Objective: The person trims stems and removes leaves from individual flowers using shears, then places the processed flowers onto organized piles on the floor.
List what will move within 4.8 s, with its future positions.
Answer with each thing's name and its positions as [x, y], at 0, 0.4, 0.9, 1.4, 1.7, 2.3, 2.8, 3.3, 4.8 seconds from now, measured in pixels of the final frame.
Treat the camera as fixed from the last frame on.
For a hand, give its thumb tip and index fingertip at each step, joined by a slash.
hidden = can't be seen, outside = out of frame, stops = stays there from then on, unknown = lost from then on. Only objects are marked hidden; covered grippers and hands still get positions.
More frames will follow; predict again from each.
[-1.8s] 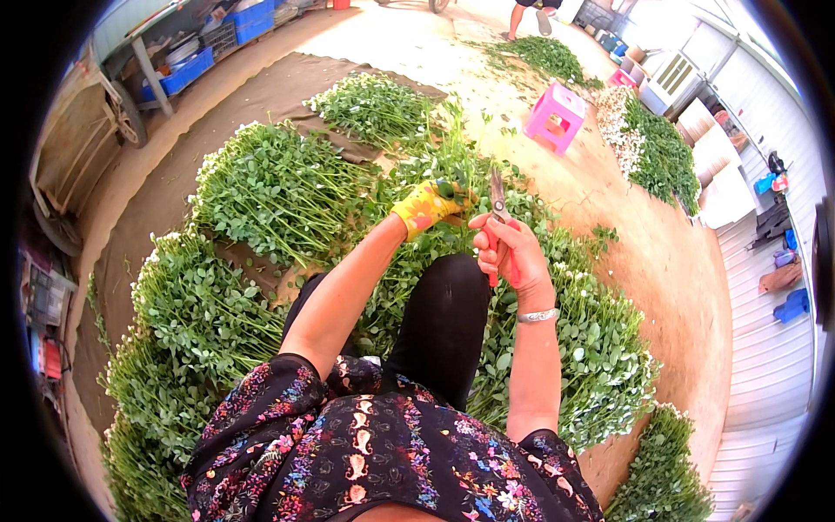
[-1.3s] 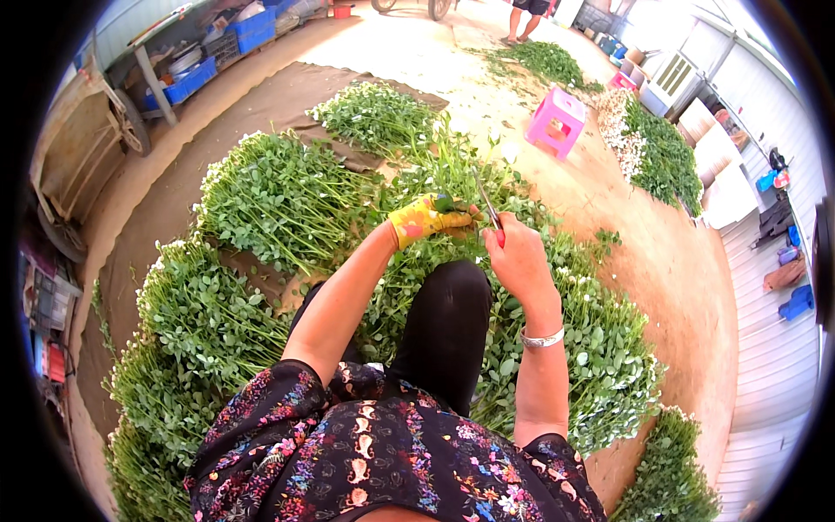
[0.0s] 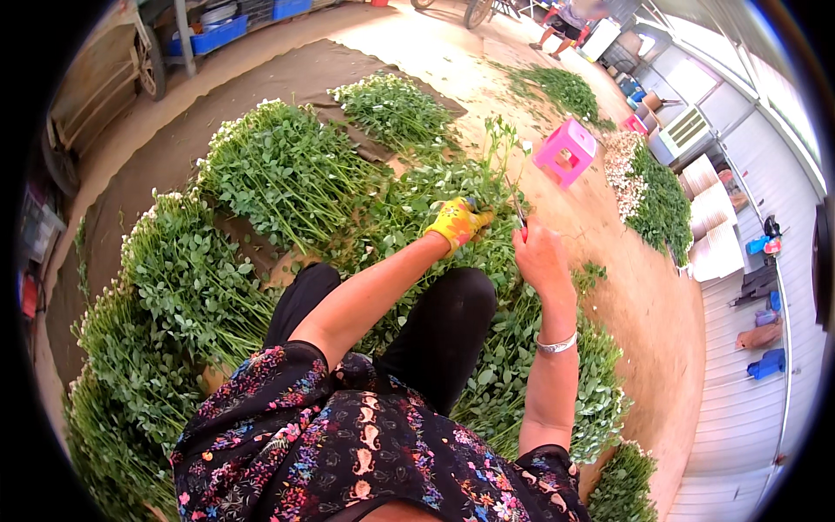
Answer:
red-handled shears: [522, 221] [516, 198] [536, 181] [547, 170] [547, 165] [552, 178] [547, 191] [540, 181] [512, 219]
right hand: [518, 230]/[527, 234] [517, 213]/[526, 214] [551, 191]/[554, 192] [568, 170]/[567, 172] [569, 164]/[566, 167] [572, 174]/[571, 176] [569, 203]/[572, 213] [554, 196]/[556, 196] [520, 233]/[529, 237]

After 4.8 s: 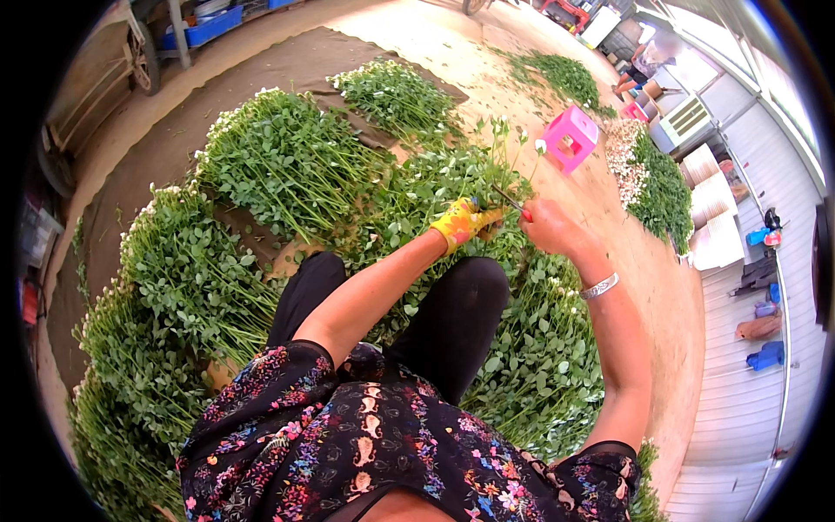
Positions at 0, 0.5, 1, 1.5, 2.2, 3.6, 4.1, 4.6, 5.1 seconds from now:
red-handled shears: [517, 205] [515, 183] [539, 203] [517, 169] [519, 161] [271, 267] [224, 325] [239, 374] [244, 350]
leafy flower stem with white buds: [493, 209] [484, 201] [463, 180] [465, 186] [403, 152] [162, 312] [156, 346] [174, 360] [173, 426]
left hand: [503, 211]/[506, 210] [494, 204]/[493, 208] [477, 183]/[479, 175] [475, 192]/[482, 184] [398, 130]/[401, 136] [105, 288]/[114, 285] [153, 363]/[160, 352] [185, 362]/[182, 355] [174, 427]/[170, 424]
right hand: [525, 219]/[535, 223] [527, 200]/[532, 193] [535, 218]/[539, 204] [523, 181]/[521, 174] [517, 179]/[517, 171] [273, 281]/[268, 287] [237, 344]/[223, 339] [245, 386]/[232, 377] [255, 369]/[240, 360]

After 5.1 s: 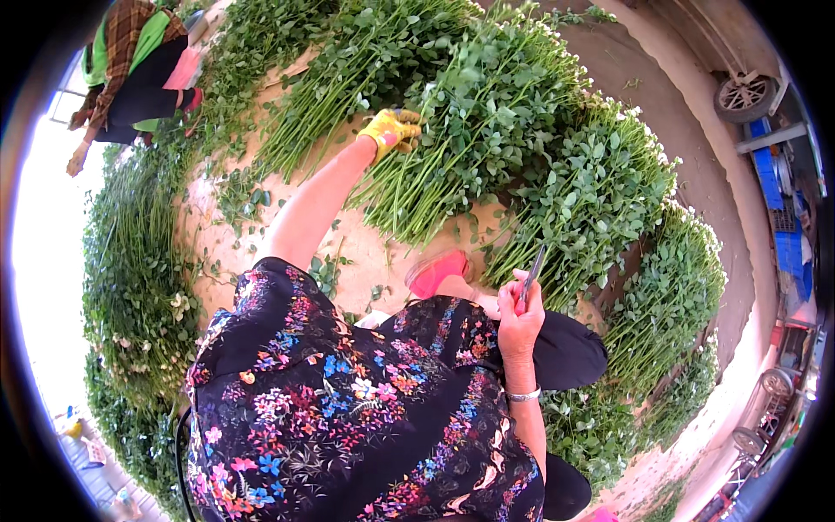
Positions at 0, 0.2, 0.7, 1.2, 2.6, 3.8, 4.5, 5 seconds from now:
red-handled shears: [528, 283] [528, 282] [534, 286] [663, 443] outside outside outside [525, 520]
left hand: [421, 129]/[421, 121] [420, 145]/[421, 136] [418, 141]/[421, 128] [427, 137]/[431, 137] outside outside outside outside
right hand: [505, 291]/[516, 273] [503, 291]/[515, 274] [512, 290]/[524, 274] [657, 427]/[671, 413] [364, 520]/outside outside outside [522, 513]/[515, 517]

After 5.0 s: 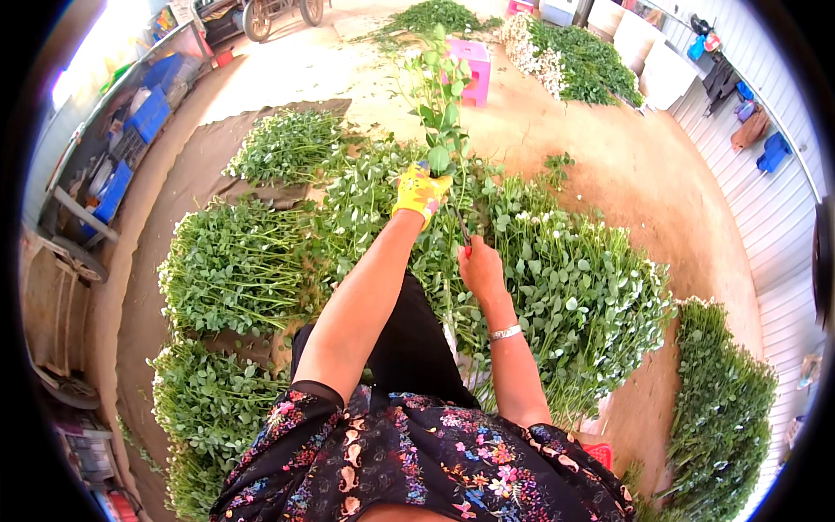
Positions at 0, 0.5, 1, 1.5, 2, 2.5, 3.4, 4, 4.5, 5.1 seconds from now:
red-handled shears: [466, 236] [510, 202] [506, 150] [515, 148] [517, 160] [529, 142] [526, 140] [523, 123] [535, 124] [519, 123]
leafy flower stem with white buds: [442, 170] [450, 167] [462, 171] [463, 172] [470, 177] [475, 178] [470, 177] [475, 179] [471, 174] [461, 170]
left hand: [451, 176]/[443, 174] [451, 170]/[449, 157] [458, 176]/[458, 165] [465, 177]/[462, 168] [468, 181]/[471, 172] [474, 184]/[477, 177] [472, 181]/[471, 171] [477, 184]/[474, 175] [475, 179]/[473, 171] [473, 175]/[467, 166]
right hand: [460, 249]/[471, 249] [499, 209]/[505, 202] [495, 159]/[495, 161] [514, 160]/[523, 151] [505, 167]/[499, 166] [523, 154]/[531, 142] [530, 150]/[539, 154] [527, 134]/[534, 139] [536, 136]/[542, 137] [523, 138]/[532, 138]

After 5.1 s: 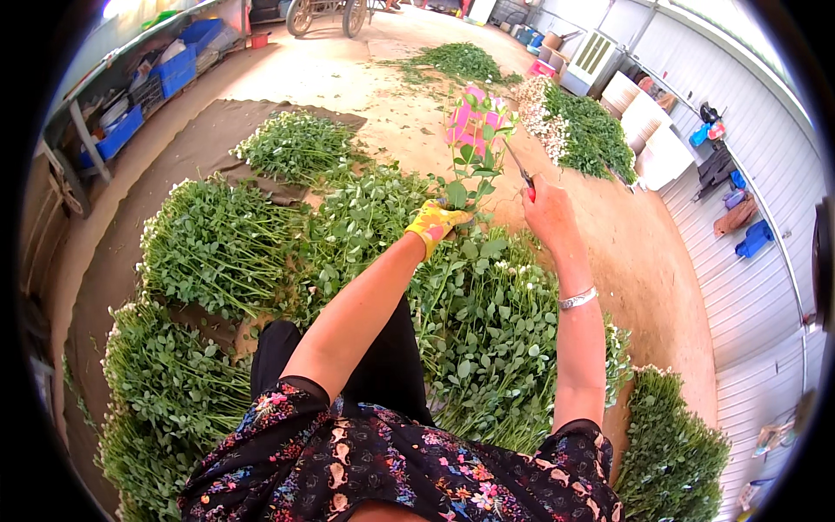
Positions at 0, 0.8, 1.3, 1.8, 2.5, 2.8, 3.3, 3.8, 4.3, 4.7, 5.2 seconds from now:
red-handled shears: [527, 179] [524, 174] [514, 159] [515, 192] [499, 187] [492, 157] [497, 167] [483, 154] [434, 246] [350, 231] [247, 365]
leafy flower stem with white buds: [466, 209] [465, 207] [459, 205] [458, 204] [461, 206] [461, 206] [464, 208] [440, 190] [302, 182] [200, 210] [161, 440]
left hand: [476, 215]/[471, 207] [469, 213]/[457, 211] [466, 211]/[454, 208] [466, 208]/[452, 212] [466, 210]/[453, 209] [466, 210]/[454, 207] [466, 210]/[455, 208] [456, 198]/[450, 200] [265, 156]/[268, 163] [195, 215]/[206, 215] [164, 438]/[157, 426]
right hand: [528, 192]/[536, 194] [539, 183]/[541, 183] [537, 169]/[537, 170] [520, 200]/[524, 205] [502, 194]/[511, 193] [509, 164]/[510, 160] [498, 176]/[509, 182] [493, 178]/[499, 182] [428, 256]/[422, 252] [347, 249]/[340, 242] [256, 372]/[233, 364]

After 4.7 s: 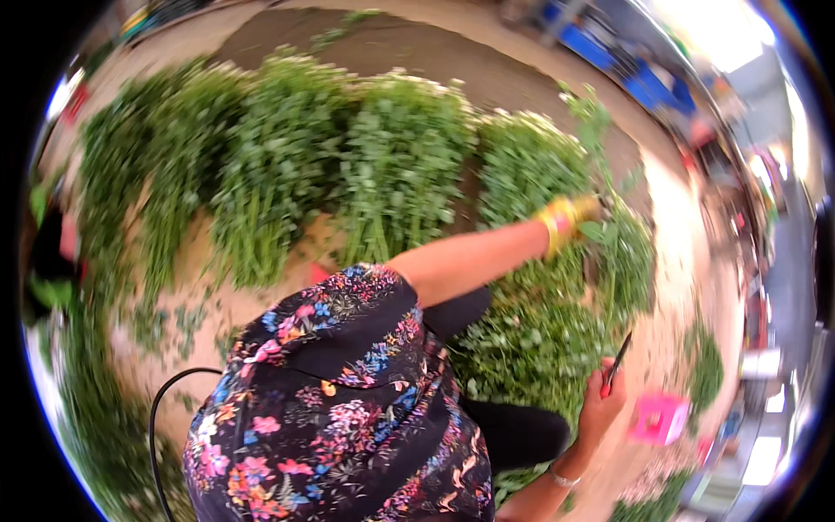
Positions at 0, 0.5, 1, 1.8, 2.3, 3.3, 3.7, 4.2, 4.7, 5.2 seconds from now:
red-handled shears: [611, 375] [471, 287] [513, 293] outside outside outside [623, 486] [586, 361] [603, 376] [587, 376]
leafy flower stem with white buds: [605, 209] [347, 161] [257, 196] hidden hidden hidden hidden hidden hidden hidden
leafy flower stem with white buds: hidden hidden hidden hidden hidden outside [641, 448] [642, 318] [613, 321] [613, 329]
left hand: [603, 206]/[599, 214] [354, 169]/[362, 156] [259, 204]/[260, 197] [401, 206]/[410, 192] [569, 383]/[582, 379] [601, 406]/[607, 403] [668, 398]/[666, 395] [644, 321]/[648, 319] [615, 320]/[619, 319] [616, 332]/[614, 326]
right hand: [595, 374]/[599, 366] [464, 296]/[470, 271] [504, 294]/[511, 271] [542, 519]/[544, 521] outside outside [614, 471]/[624, 465] [582, 361]/[600, 358] [592, 378]/[603, 378] [578, 382]/[582, 385]

